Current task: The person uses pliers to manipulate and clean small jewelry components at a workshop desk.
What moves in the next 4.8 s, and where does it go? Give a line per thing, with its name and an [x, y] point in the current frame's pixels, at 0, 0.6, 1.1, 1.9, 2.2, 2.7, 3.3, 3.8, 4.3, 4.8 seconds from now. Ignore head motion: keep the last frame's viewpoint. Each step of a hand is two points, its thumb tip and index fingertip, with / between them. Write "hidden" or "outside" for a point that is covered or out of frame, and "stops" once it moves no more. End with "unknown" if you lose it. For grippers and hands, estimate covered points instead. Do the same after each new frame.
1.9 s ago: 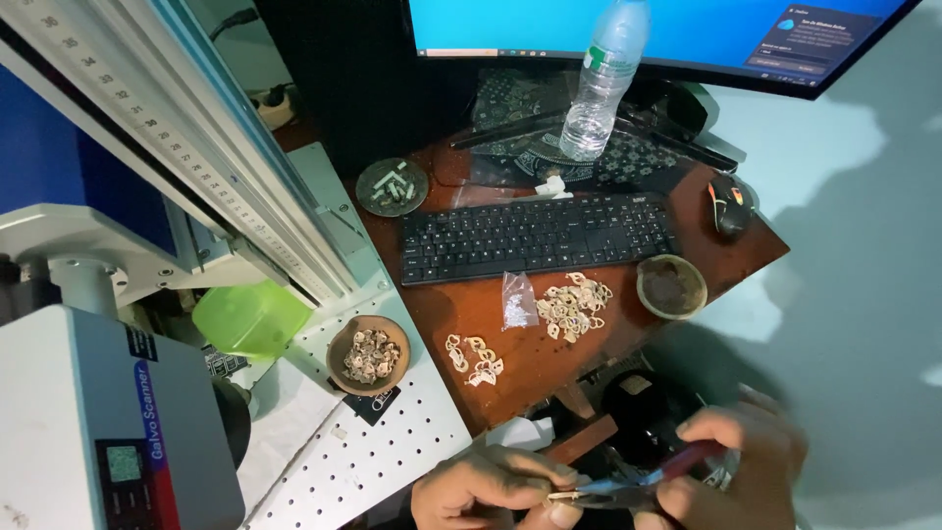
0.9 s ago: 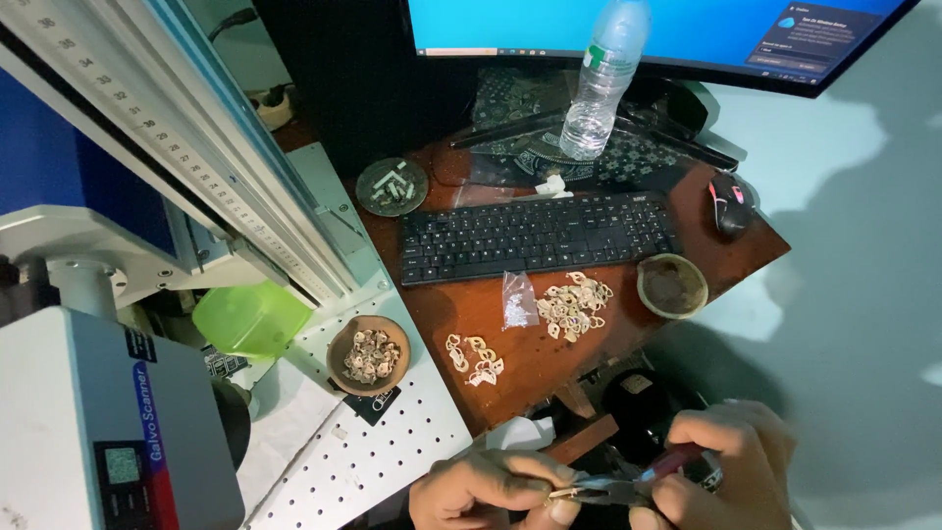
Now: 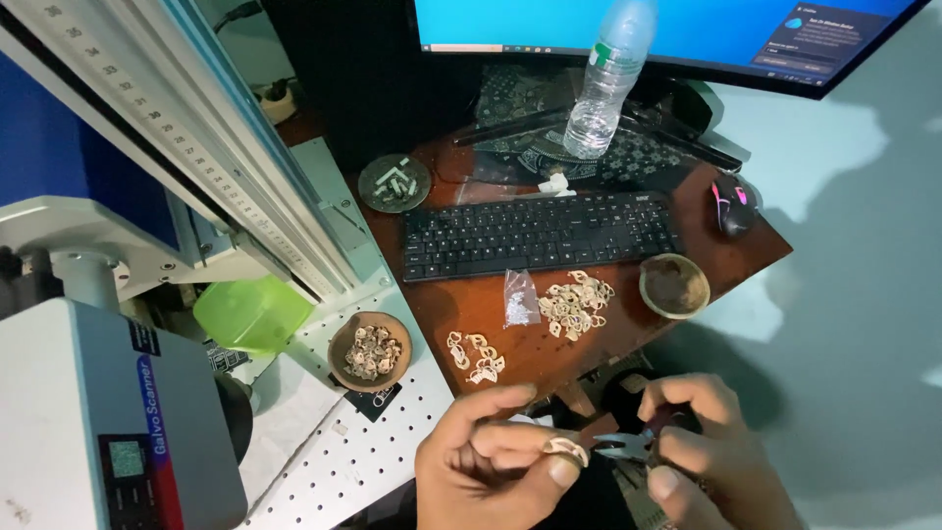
red-handled pliers: [645, 446] [630, 450] [613, 447] [603, 428] [610, 435] [634, 360] [593, 315] [539, 331] [522, 340] [526, 340]
small gold jewelry link: [567, 448] [555, 413] [557, 404] [556, 399] [558, 393] [568, 380] hidden hidden hidden hidden
left hand: [577, 459]/[538, 392] [559, 420]/[524, 365] [555, 418]/[530, 369] [556, 415]/[537, 385] [551, 406]/[531, 369] [564, 394]/[548, 357] [487, 379]/[501, 369] [471, 376]/[497, 366] [472, 360]/[478, 362] [479, 348]/[480, 338]
right hand: [662, 459]/[674, 471] [645, 473]/[620, 453] [620, 452]/[608, 456] [633, 443]/[594, 442] [634, 438]/[599, 445] [586, 380]/[592, 376] [577, 329]/[592, 339] [526, 345]/[524, 346] [521, 350]/[511, 334] [529, 361]/[524, 347]

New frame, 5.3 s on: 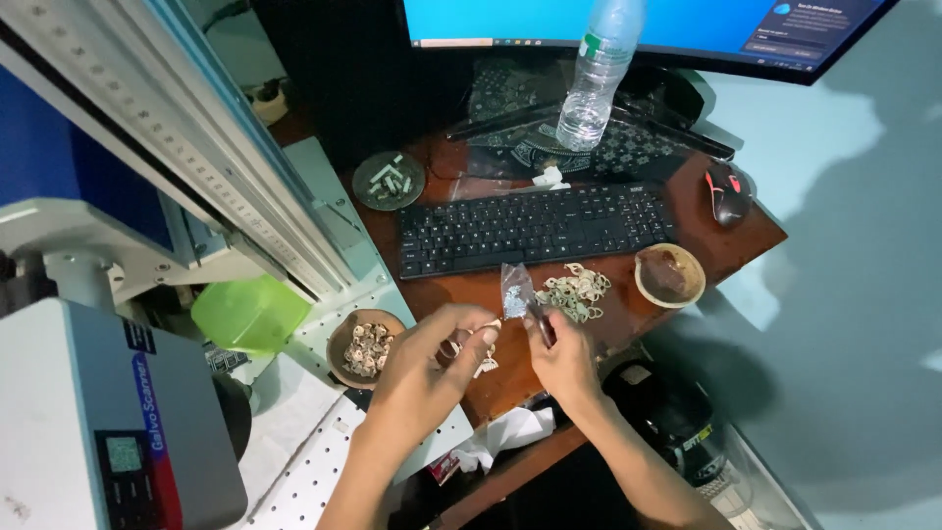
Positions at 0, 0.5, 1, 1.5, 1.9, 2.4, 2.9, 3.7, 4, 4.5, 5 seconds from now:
red-handled pliers: [540, 322] [583, 339] [604, 350] [631, 369] [642, 397] [652, 449] [675, 495] [660, 514] [645, 508] [655, 511] [665, 496]
small gold jewelry link: [493, 324] [508, 347] [549, 369] [549, 381] [546, 385] [561, 403] [576, 435] [576, 438] [571, 429] [579, 426] [579, 423]
left hand: [489, 338]/[493, 325] [494, 354]/[506, 343] [516, 406]/[543, 398] [532, 398]/[537, 371] [536, 391]/[537, 407] [552, 421]/[569, 397] [555, 449]/[582, 421] [569, 450]/[575, 467] [563, 439]/[576, 449] stops
right hand: [530, 324]/[534, 323] [539, 348]/[538, 331] [568, 376]/[552, 342] [572, 377]/[573, 352] [571, 392]/[584, 360] [567, 416]/[585, 389] [602, 426]/[593, 433] [590, 458]/[591, 430] [591, 467]/[586, 421] [584, 452]/[592, 426] [586, 431]/[596, 420]

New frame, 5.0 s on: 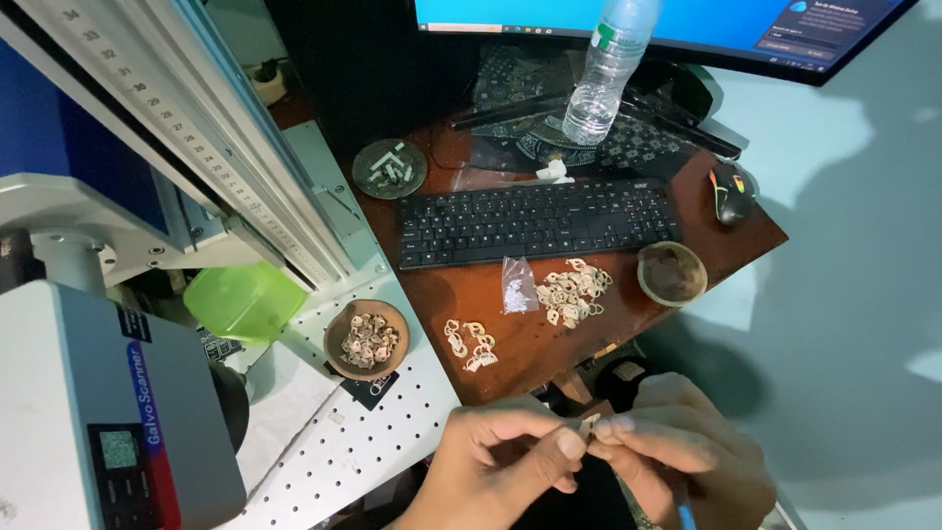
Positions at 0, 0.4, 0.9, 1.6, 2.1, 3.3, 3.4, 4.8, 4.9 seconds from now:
red-handled pliers: [680, 501] [683, 500] [680, 411] [660, 408] [675, 414] [668, 407] [666, 409] [667, 417] [667, 418]
left hand: [579, 435]/[592, 447] [578, 427]/[590, 444] [571, 416]/[577, 442] [574, 418]/[583, 439] [577, 420]/[587, 441] [575, 427]/[582, 431] [570, 418]/[575, 444] [576, 437]/[579, 435] [574, 434]/[580, 432]
right hand: [598, 432]/[610, 421] [603, 428]/[617, 422] [617, 415]/[616, 386] [588, 427]/[597, 394] [596, 425]/[601, 400] [591, 426]/[600, 400] [588, 430]/[600, 398] [591, 433]/[605, 414] [589, 431]/[606, 416]

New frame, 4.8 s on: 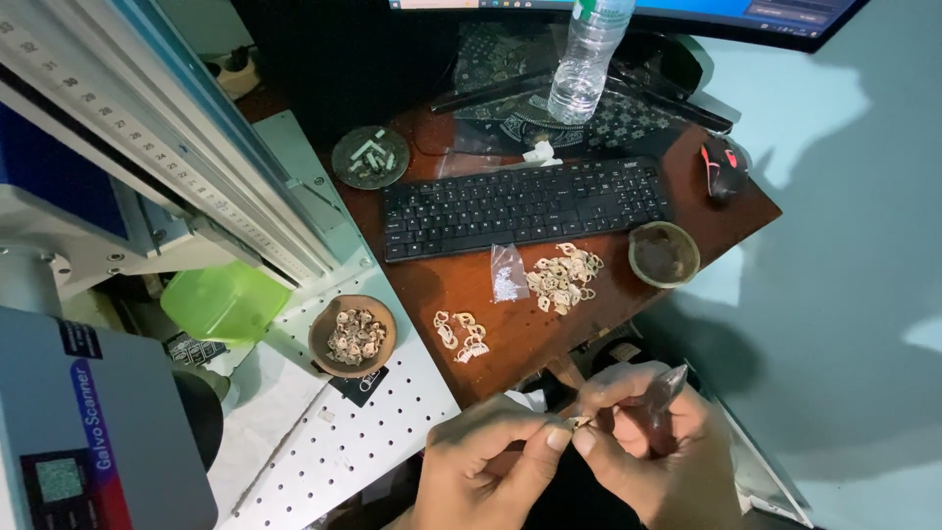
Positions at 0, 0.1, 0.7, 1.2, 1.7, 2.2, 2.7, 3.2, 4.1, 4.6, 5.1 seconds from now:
red-handled pliers: [656, 408] [656, 408] [619, 375] [611, 391] [661, 439] [653, 462] [660, 467] [653, 467] [641, 438] [626, 394] [615, 375]
small gold jewelry link: [578, 423] [578, 420] [580, 415] [566, 438] [538, 450] [546, 471] [544, 473] [542, 468] [537, 441] [566, 459] [575, 446]
left hand: [561, 433]/[565, 431] [559, 431]/[566, 428] [566, 446]/[578, 412] [552, 453]/[558, 433] [531, 463]/[542, 422] [557, 491]/[537, 457] [557, 498]/[521, 468] [562, 490]/[516, 467] [553, 459]/[517, 444] [589, 467]/[547, 462] [589, 457]/[573, 450]
right hand: [579, 427]/[594, 407] [577, 424]/[594, 408] [578, 417]/[574, 381] [574, 438]/[569, 387] [652, 440]/[634, 455] [637, 464]/[679, 469] [636, 485]/[702, 438] [629, 497]/[666, 466] [630, 449]/[660, 461] [595, 453]/[672, 446] [579, 420]/[603, 423]

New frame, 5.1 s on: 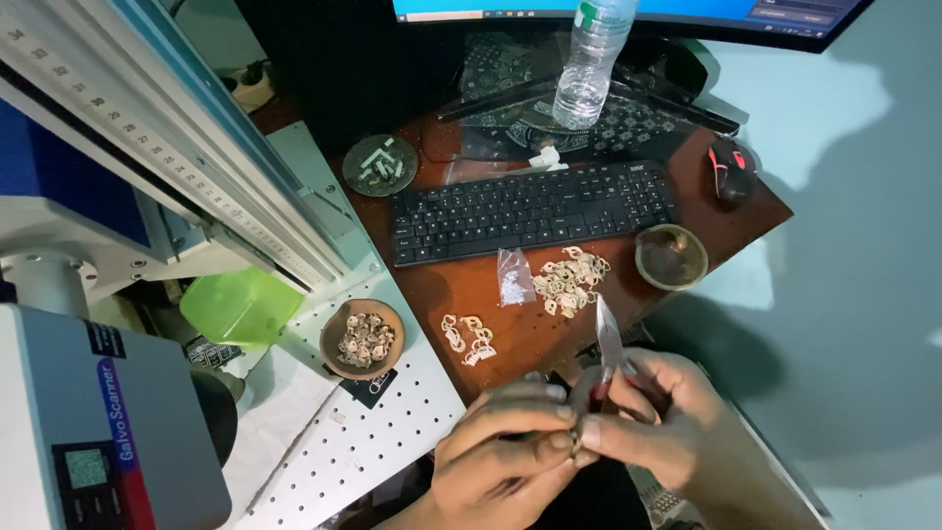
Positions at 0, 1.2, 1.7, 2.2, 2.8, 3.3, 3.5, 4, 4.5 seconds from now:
red-handled pliers: [615, 374] [626, 409] [624, 406] [646, 409] [651, 470] [650, 481] [649, 475] [641, 401] [635, 385]
small gold jewelry link: [574, 443] [580, 473] [576, 472] [572, 433] [571, 459] [570, 462] [567, 455] [559, 444] [568, 451]
left hand: [586, 453]/[570, 445] [582, 484]/[576, 457] [578, 487]/[574, 456] [570, 444]/[567, 423] [560, 466]/[566, 443] [563, 463]/[569, 443] [556, 462]/[567, 438] [554, 441]/[555, 430] [567, 486]/[562, 416]
right hand: [580, 419]/[604, 422] [587, 459]/[635, 462] [587, 460]/[668, 454] [585, 436]/[588, 429] [581, 447]/[663, 517] [580, 441]/[586, 451] [578, 436]/[585, 457] [576, 444]/[642, 469] [589, 446]/[609, 446]

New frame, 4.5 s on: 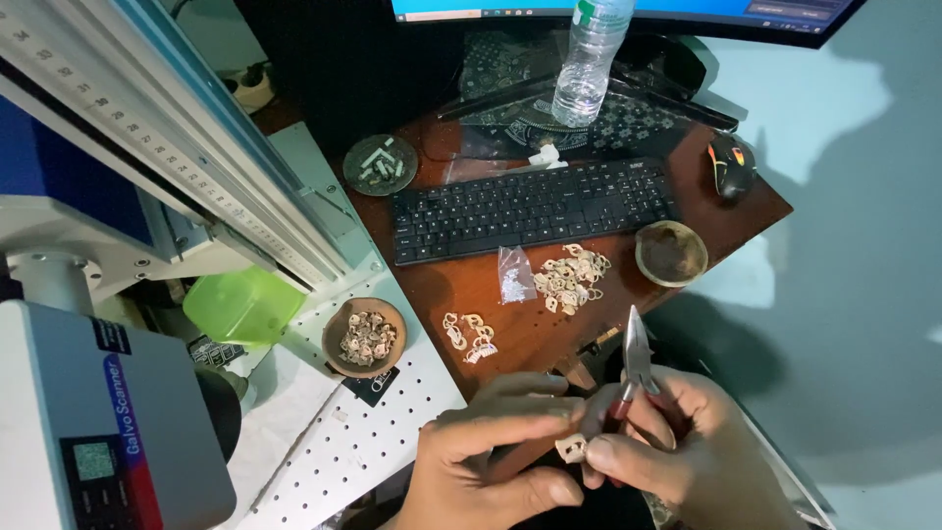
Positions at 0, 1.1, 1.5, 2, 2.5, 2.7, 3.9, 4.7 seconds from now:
red-handled pliers: [637, 381] [654, 435] [672, 438] [651, 437] [649, 438] [651, 443] [646, 460] [651, 473]
small gold jewelry link: [571, 448] [557, 456] [560, 461] [566, 459] [564, 458] [566, 463] [565, 477] [572, 495]
left hand: [571, 481]/[565, 411] [557, 474]/[546, 433] [559, 479]/[554, 436] [569, 475]/[564, 432] [569, 481]/[560, 440] [566, 488]/[555, 454] [566, 507]/[550, 461] [561, 517]/[552, 469]
right hand: [592, 442]/[612, 442] [663, 437]/[675, 455] [683, 426]/[698, 471] [660, 443]/[674, 444] [656, 450]/[679, 450] [659, 450]/[684, 454] [656, 463]/[694, 472] [655, 475]/[697, 489]

